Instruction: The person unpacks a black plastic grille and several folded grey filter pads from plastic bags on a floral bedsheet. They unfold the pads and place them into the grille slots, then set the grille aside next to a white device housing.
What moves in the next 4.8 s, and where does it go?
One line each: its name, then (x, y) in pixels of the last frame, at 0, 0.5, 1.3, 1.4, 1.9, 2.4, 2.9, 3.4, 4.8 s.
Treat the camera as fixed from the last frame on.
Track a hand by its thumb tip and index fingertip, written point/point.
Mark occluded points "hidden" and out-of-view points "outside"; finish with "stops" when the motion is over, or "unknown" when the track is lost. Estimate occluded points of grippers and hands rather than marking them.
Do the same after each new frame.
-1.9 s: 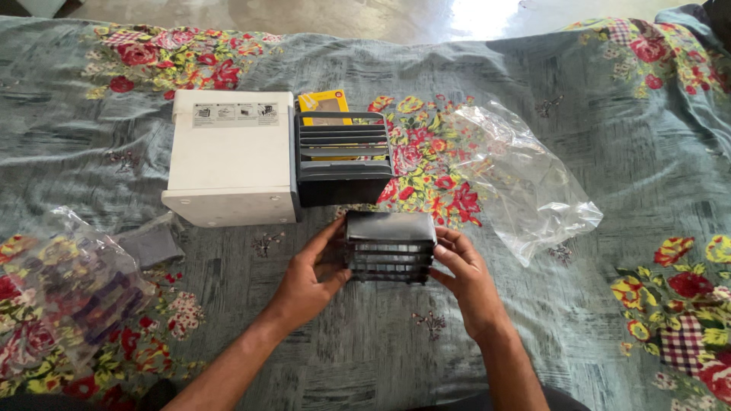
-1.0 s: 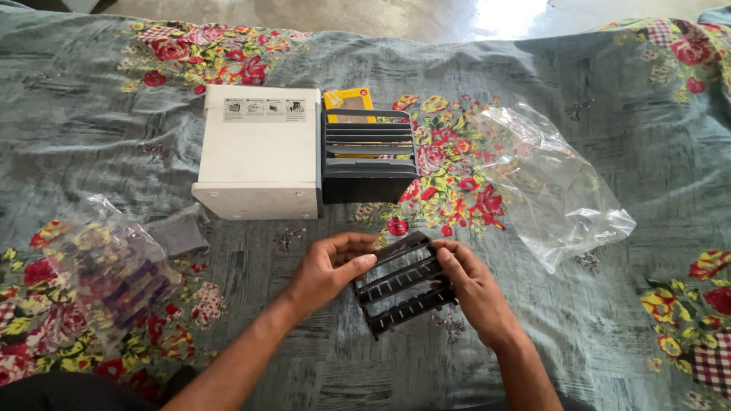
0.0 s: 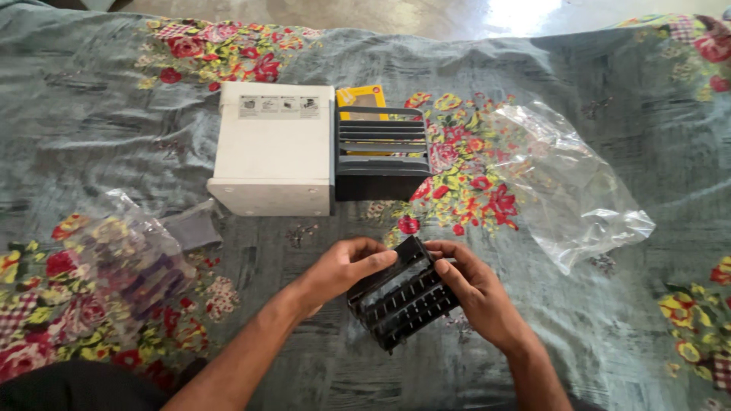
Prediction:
black plastic grille: (404, 293) (400, 297) (406, 267) (402, 268) (402, 278) (402, 277) (403, 279) (408, 278) (405, 245)
left hand: (390, 257)/(392, 261) (396, 258)/(393, 272) (372, 233)/(377, 216) (376, 245)/(378, 217) (368, 263)/(381, 225) (366, 263)/(377, 222) (369, 265)/(382, 237) (372, 257)/(385, 236) (363, 231)/(375, 230)
right hand: (439, 263)/(424, 250) (433, 267)/(419, 250) (402, 315)/(412, 292) (397, 320)/(407, 300) (398, 330)/(407, 246) (398, 312)/(428, 222) (418, 295)/(437, 230) (430, 286)/(439, 232) (457, 245)/(454, 261)

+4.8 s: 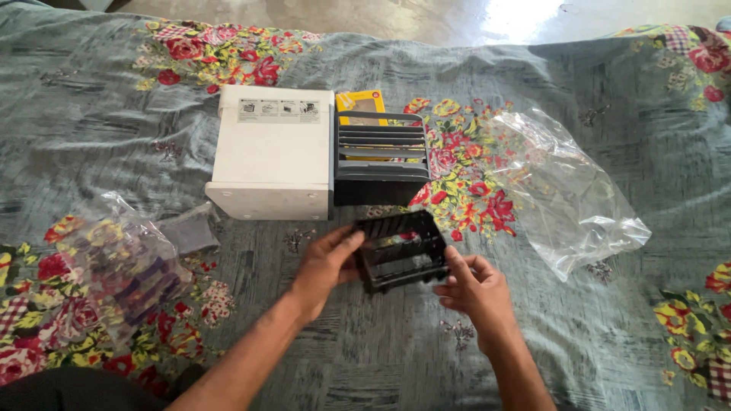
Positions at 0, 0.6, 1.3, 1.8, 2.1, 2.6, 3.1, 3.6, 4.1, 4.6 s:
black plastic grille: (401, 250) (438, 274) (436, 264) (437, 258) (438, 255) (433, 252) (433, 225) (422, 268) (428, 275) (433, 280)
left hand: (359, 236)/(371, 235) (380, 227)/(394, 227) (371, 234)/(390, 223) (376, 239)/(392, 215) (381, 242)/(388, 213) (381, 249)/(388, 211) (381, 242)/(389, 227) (376, 243)/(393, 246) (384, 244)/(397, 242) (384, 240)/(385, 275)
right hand: (453, 250)/(450, 266) (500, 241)/(454, 247) (498, 246)/(461, 256) (497, 234)/(454, 242) (495, 234)/(457, 239) (492, 241)/(462, 242) (476, 249)/(477, 222) (472, 260)/(442, 274) (470, 253)/(446, 261) (469, 247)/(442, 259)

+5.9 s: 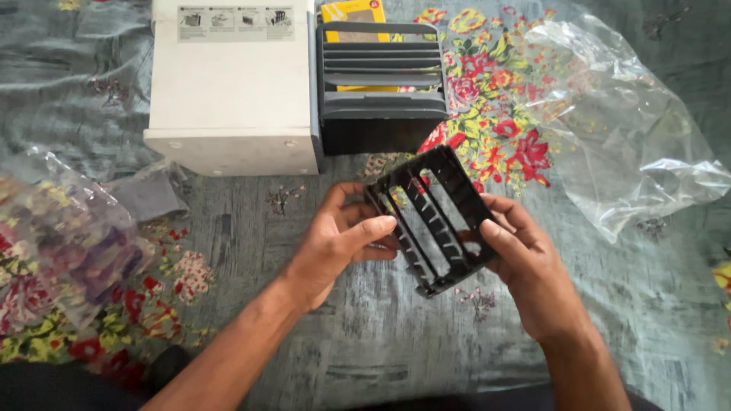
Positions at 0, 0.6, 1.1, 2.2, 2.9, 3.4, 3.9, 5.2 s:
black plastic grille: (434, 220) (425, 246) (438, 240) (441, 239) (440, 246) (423, 275) (438, 268) (443, 268)
left hand: (387, 216)/(378, 189) (373, 214)/(382, 189) (375, 215)/(375, 200) (372, 203)/(376, 216) (366, 208)/(378, 229) (382, 225)/(399, 216) (382, 211)/(399, 222) (383, 211)/(399, 227)
right hand: (491, 221)/(473, 199) (492, 218)/(464, 207) (509, 214)/(473, 215) (520, 210)/(474, 212) (511, 215)/(475, 200) (488, 220)/(444, 224) (491, 221)/(451, 227) (492, 217)/(455, 238)

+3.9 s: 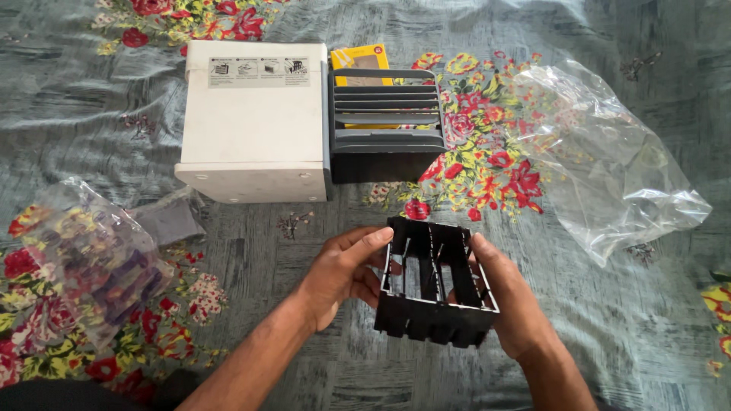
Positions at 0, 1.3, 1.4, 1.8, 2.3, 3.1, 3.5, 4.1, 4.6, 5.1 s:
black plastic grille: (435, 282) (440, 281) (439, 282) (435, 280) (416, 227) (431, 249) (435, 250) (426, 246) (427, 243) (464, 239)
left hand: (384, 232)/(400, 242) (385, 232)/(400, 246) (385, 233)/(400, 245) (383, 234)/(399, 240) (374, 231)/(374, 213) (373, 222)/(384, 251) (375, 226)/(385, 252) (384, 247)/(370, 252) (386, 246)/(373, 234) (427, 241)/(417, 221)
right hand: (480, 239)/(447, 246) (481, 235)/(451, 255) (480, 235)/(450, 252) (478, 235)/(448, 243) (487, 233)/(463, 216) (494, 234)/(457, 241) (498, 231)/(459, 233) (472, 243)/(475, 214) (448, 259)/(495, 204) (438, 293)/(478, 234)

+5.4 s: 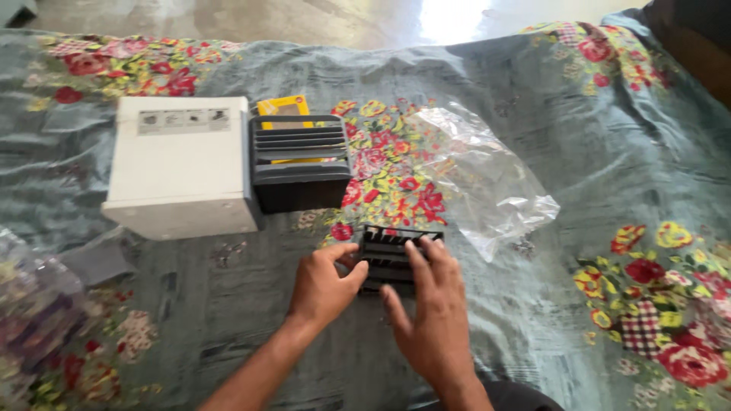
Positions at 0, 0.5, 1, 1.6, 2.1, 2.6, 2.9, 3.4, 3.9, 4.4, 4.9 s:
large empty clear plastic bag: (480, 178) (470, 159) (419, 182) (188, 183) outside (51, 255) (29, 274) (10, 287) stops
small bag of grey filter pads: (94, 260) (94, 260) (94, 260) (94, 260) (94, 260) (94, 260) (94, 260) (94, 260) (138, 265) (157, 269) (236, 352)
left hand: (364, 260)/(355, 243) (377, 229)/(369, 216) (386, 241)/(368, 207) (122, 287)/(115, 233) outside (15, 330)/(12, 307) outside (61, 323)/(65, 308) (156, 338)/(146, 313) (131, 328)/(118, 309) outside/(166, 373)
right hand: (390, 289)/(418, 245) (475, 216)/(507, 207) (434, 278)/(474, 264) (223, 383)/(257, 331) (58, 350)/(75, 298) (54, 342)/(55, 291) (31, 353)/(32, 307) (141, 288)/(148, 261) (167, 271)/(174, 263) (192, 283)/(191, 280) (306, 375)/(307, 356)

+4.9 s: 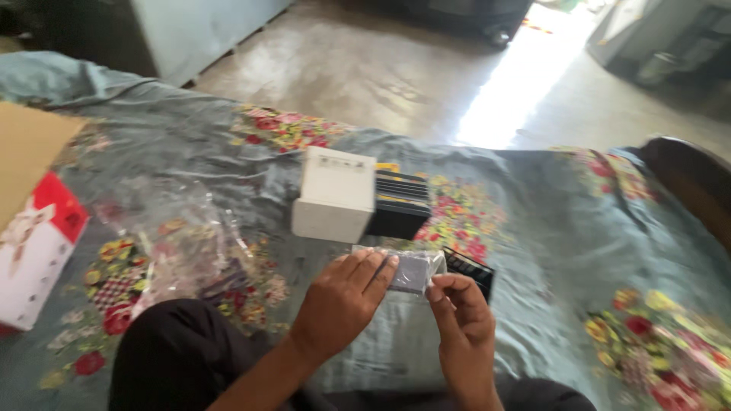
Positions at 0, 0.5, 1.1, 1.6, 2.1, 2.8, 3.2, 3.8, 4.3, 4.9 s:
small bag of grey filter pads: (402, 271) (494, 248) (540, 210) (507, 223) (491, 242) (485, 238) (485, 242) (488, 243) (487, 247) (487, 249)
left hand: (378, 287)/(392, 258) (455, 249)/(470, 233) (521, 214)/(529, 195) (496, 221)/(498, 219) (485, 239)/(492, 231) (481, 239)/(478, 227) (484, 255)/(484, 242) (488, 254)/(483, 229) (479, 254)/(472, 212) (478, 250)/(479, 230)
right hand: (434, 293)/(434, 285) (506, 290)/(527, 248) (554, 234)/(580, 214) (509, 239)/(518, 226) (513, 255)/(506, 252) (491, 263)/(500, 246) (512, 256)/(509, 249) (498, 260)/(506, 247) (512, 258)/(511, 247) (524, 264)/(528, 261)

